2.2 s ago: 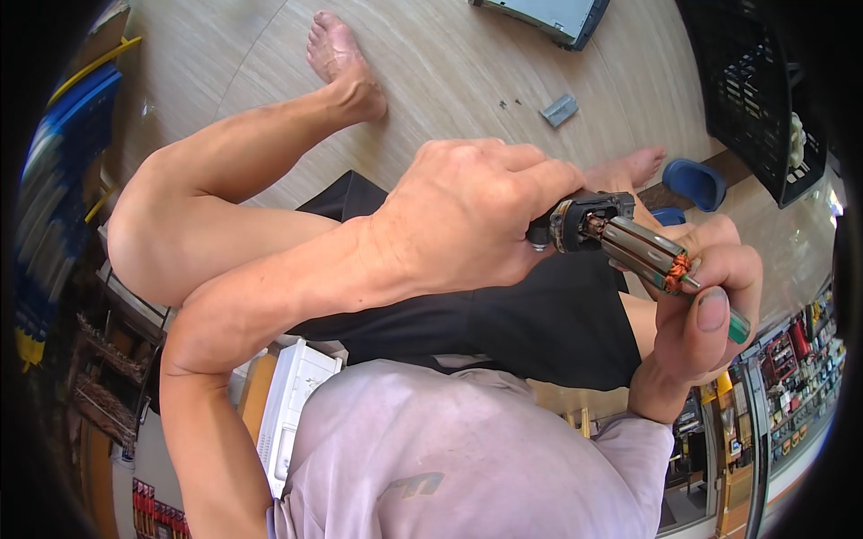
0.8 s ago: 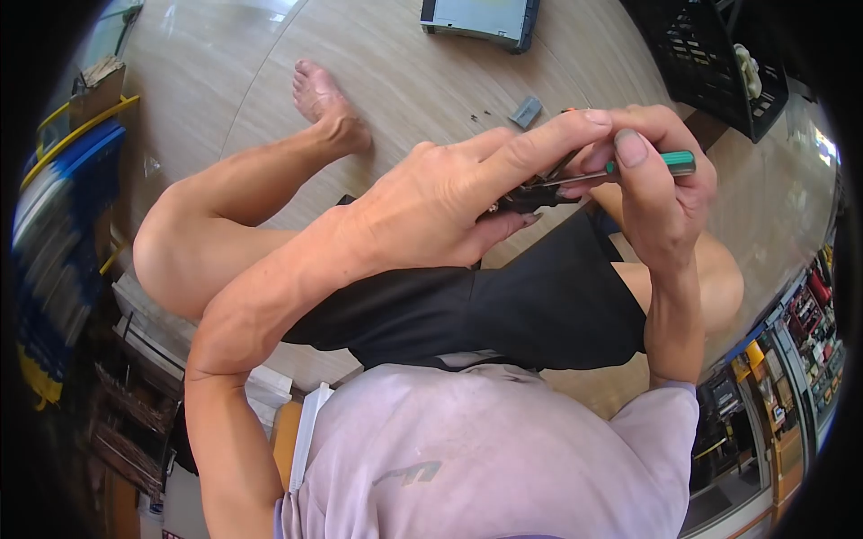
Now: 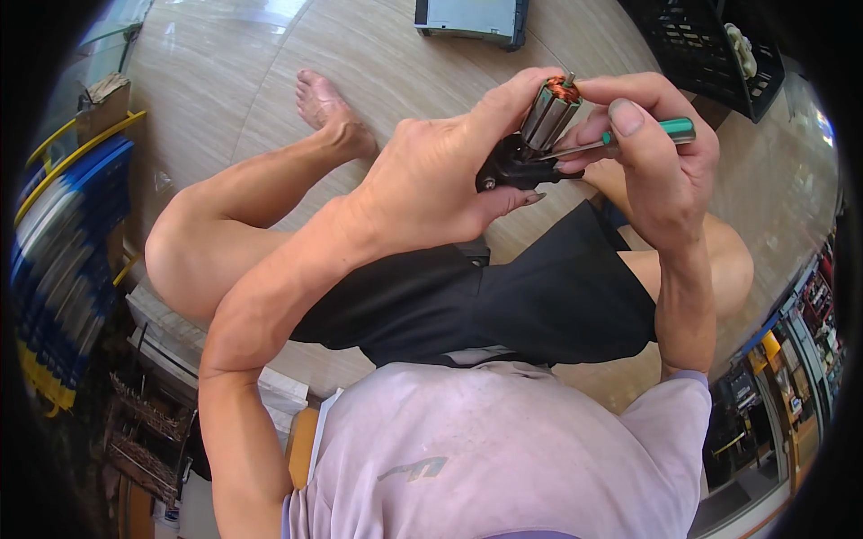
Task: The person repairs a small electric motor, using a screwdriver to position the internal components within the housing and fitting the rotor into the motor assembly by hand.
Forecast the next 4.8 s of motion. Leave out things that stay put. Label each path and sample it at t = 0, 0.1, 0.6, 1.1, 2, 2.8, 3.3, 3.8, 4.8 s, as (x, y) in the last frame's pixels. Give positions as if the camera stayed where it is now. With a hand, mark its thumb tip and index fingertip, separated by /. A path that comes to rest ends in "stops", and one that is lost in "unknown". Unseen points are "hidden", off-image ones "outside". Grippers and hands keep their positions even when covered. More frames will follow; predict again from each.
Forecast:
black motor gearbox housing: (515, 167) (512, 168) (518, 155) (541, 127) (550, 52) (474, 110) (491, 116) (479, 120) (459, 121)
rotor with copper windings: (550, 115) (554, 116) (576, 107) (609, 113) (652, 48) (591, 113) (576, 111) (565, 102) (521, 134)
green-handled screwdriver: (618, 139) (624, 143) (666, 163) (712, 195) (732, 127) (666, 163) (629, 149) hidden hidden
left hand: (518, 189)/(552, 65) (528, 193)/(552, 76) (520, 183)/(558, 67) (517, 121)/(582, 57) (525, 58)/outside (524, 4)/(536, 74) (500, 33)/(521, 76) (484, 44)/(495, 79) (492, 66)/(446, 111)
right hand: (619, 103)/(578, 86) (628, 107)/(585, 86) (656, 132)/(624, 71) (632, 175)/(661, 63) (645, 87)/(650, 23) (603, 148)/(610, 74) (587, 148)/(575, 67) (592, 131)/(572, 68) (490, 154)/(533, 141)

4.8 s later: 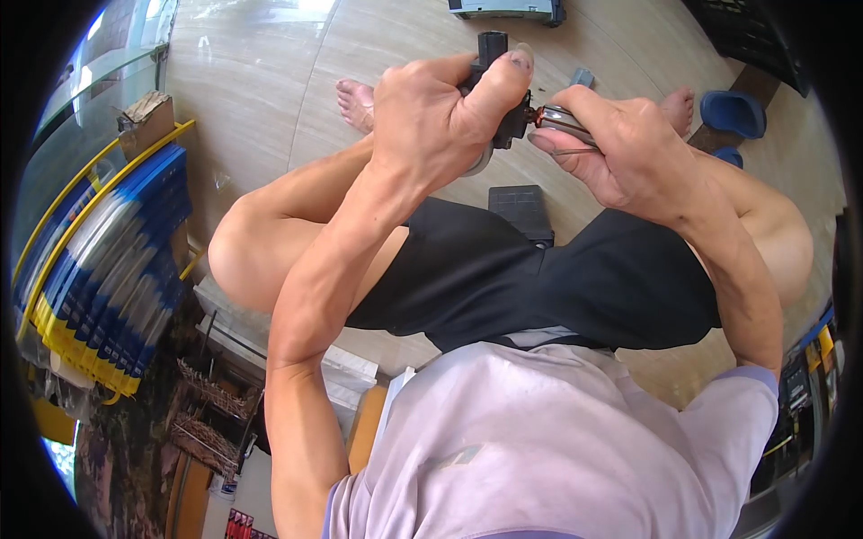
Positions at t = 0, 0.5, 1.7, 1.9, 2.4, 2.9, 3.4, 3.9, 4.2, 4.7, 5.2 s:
black motor gearbox housing: (502, 115) (498, 110) (505, 110) (501, 111) (493, 114) (507, 110) (523, 147) (539, 164) (523, 129) (521, 122) (511, 118)
rotor with copper windings: (566, 124) (568, 124) (565, 130) (573, 124) (568, 128) (575, 128) (602, 144) (609, 148) (581, 44) (570, 33) (528, 24)
green-handled screwdriver: hidden hidden (586, 173) (587, 133) (589, 154) (597, 158) (664, 169) (677, 169) (648, 63) (609, 94) (617, 103)
left hand: (525, 57)/(489, 103) (523, 45)/(482, 93) (538, 54)/(488, 91) (527, 52)/(479, 90) (510, 40)/(491, 100) (522, 39)/(521, 85) (540, 65)/(554, 103) (563, 90)/(580, 126) (514, 43)/(548, 110) (506, 35)/(544, 94) (498, 36)/(536, 103)
right hand: (537, 146)/(579, 130) (551, 146)/(579, 123) (540, 149)/(593, 145) (538, 141)/(581, 143) (556, 151)/(577, 135) (582, 152)/(591, 128) (577, 161)/(581, 123) (617, 184)/(607, 94) (660, 87)/(636, 80) (627, 103)/(596, 71) (632, 119)/(597, 74)

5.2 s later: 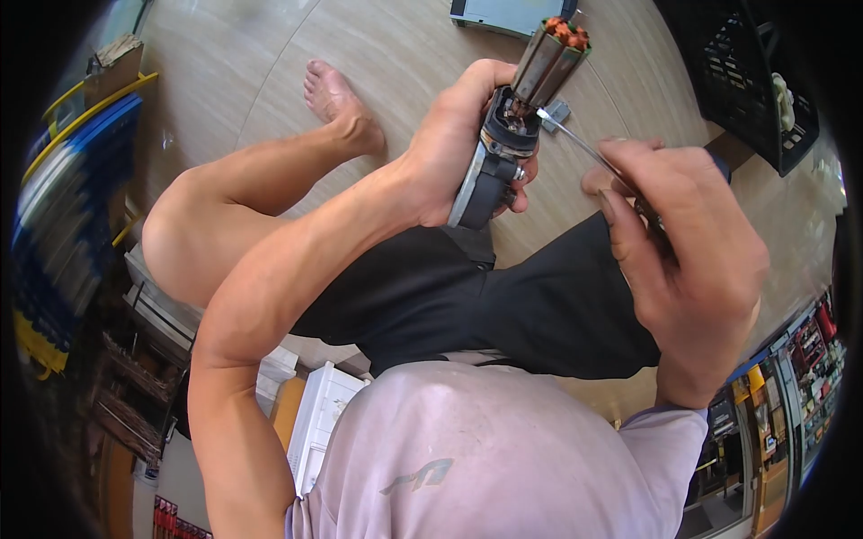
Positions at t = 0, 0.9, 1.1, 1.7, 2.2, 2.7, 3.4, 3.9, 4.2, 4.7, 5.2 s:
black motor gearbox housing: (499, 155) (507, 152) (506, 152) (511, 152) (522, 156) (526, 159) (518, 159) (533, 154) (536, 157) (542, 157) (541, 169)
rotor with copper windings: (549, 63) (575, 76) (573, 79) (577, 79) (589, 81) (598, 92) (564, 81) (596, 84) (594, 83) (576, 70) (567, 101)
green-handled screwdriver: (623, 181) (611, 198) (592, 206) (604, 204) (613, 203) (605, 212) (591, 205) (597, 202) (600, 196) (595, 190) (587, 212)
left hand: (511, 65)/(530, 146) (486, 52)/(533, 127) (486, 56)/(530, 126) (493, 59)/(539, 132) (518, 59)/(544, 127) (511, 61)/(549, 134) (514, 57)/(552, 121) (509, 52)/(553, 115) (511, 53)/(555, 111) (526, 43)/(549, 66) (580, 23)/(579, 81)
right hand: (630, 196)/(617, 149) (599, 254)/(645, 190) (575, 257)/(620, 214) (589, 244)/(635, 198) (603, 237)/(631, 203) (601, 243)/(623, 223) (582, 229)/(604, 210) (585, 223)/(604, 200) (586, 216)/(604, 193) (585, 199)/(603, 184) (570, 206)/(585, 194)

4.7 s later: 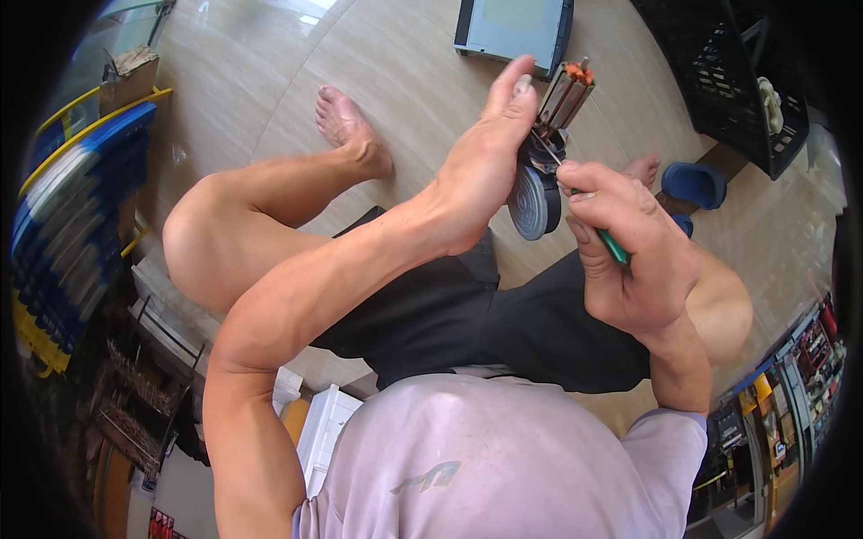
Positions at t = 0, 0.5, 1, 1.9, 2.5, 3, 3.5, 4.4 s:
black motor gearbox housing: (538, 178) (536, 187) (534, 187) (530, 195) (534, 197) stops
rotor with copper windings: (566, 97) (557, 126) (554, 126) (556, 130) (559, 123) (558, 126) (558, 135) (567, 137)
green-handled screwdriver: (583, 202) (577, 222) (573, 226) (577, 220) (581, 225) (578, 229) (580, 235) (590, 235)
left hand: (521, 75)/(543, 94) (564, 58)/(570, 107) (567, 61)/(567, 118) (572, 73)/(574, 143) (563, 61)/(572, 137) (560, 61)/(574, 139) (581, 80)/(589, 135) (586, 84)/(597, 101)
right hand: (575, 211)/(588, 196) (563, 219)/(574, 206) (561, 221)/(569, 210) (561, 220)/(572, 206) (565, 224)/(576, 209) (561, 227)/(574, 212) (565, 227)/(575, 216) (571, 244)/(590, 220)

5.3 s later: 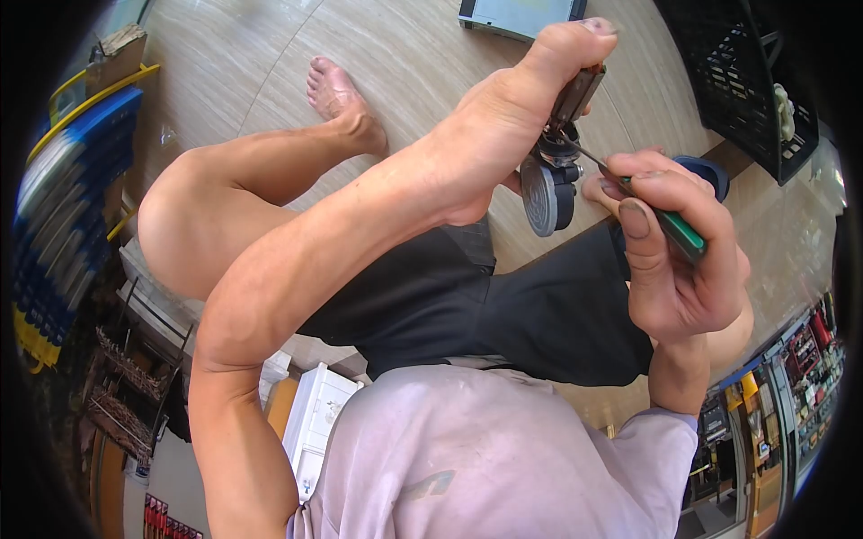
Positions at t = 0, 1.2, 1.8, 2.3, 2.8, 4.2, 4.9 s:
rotor with copper windings: (576, 94) (568, 89) (577, 104) (580, 109) (580, 108) (584, 133) (584, 125)
green-handled screwdriver: (630, 189) (641, 198) (638, 195) (605, 209) (624, 203) (638, 180) (695, 165)
left hand: (597, 22)/(580, 114) outside/(600, 66) (605, 38)/(610, 91) (608, 47)/(603, 108) (605, 45)/(597, 111) (616, 84)/(609, 116) (610, 68)/(610, 117)
right hand: (629, 209)/(642, 171) (627, 223)/(649, 184) (619, 198)/(635, 176) (593, 191)/(606, 183) (609, 204)/(624, 187) (638, 186)/(639, 160) (735, 171)/(714, 124)

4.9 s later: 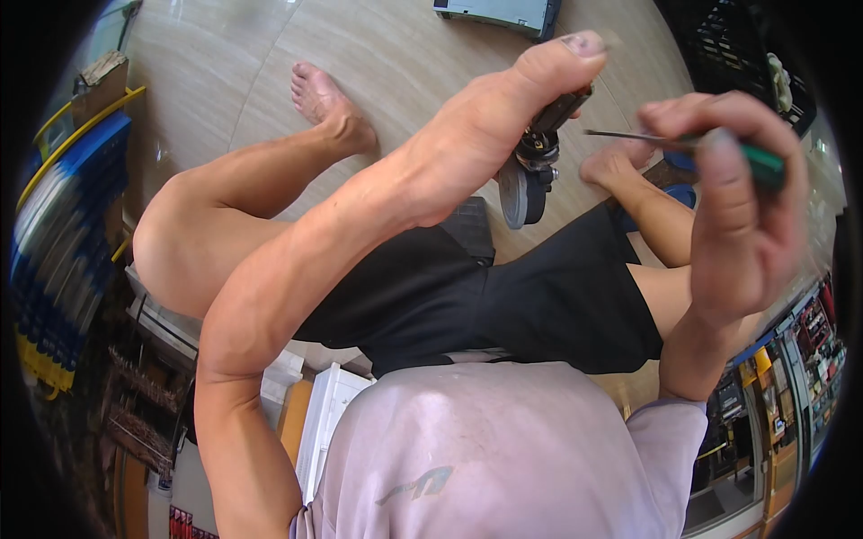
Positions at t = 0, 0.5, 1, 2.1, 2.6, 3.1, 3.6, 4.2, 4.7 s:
black motor gearbox housing: (529, 170) (529, 202) (685, 150) (571, 106) (533, 111) (497, 135) (483, 182) (482, 169) (477, 171)
rotor with copper windings: (561, 109) (648, 157) hidden (702, 126) (701, 158) (660, 186) (612, 200) (635, 186) (603, 188)
green-handled screwdriver: (685, 146) (683, 194) hidden (775, 164) (750, 206) (702, 257) (649, 245) (677, 214) (659, 223)
left hand: (578, 45)/(592, 98) (637, 94)/(600, 100) unknown
right hand: (731, 151)/(703, 97) (571, 190)/(596, 119) unknown

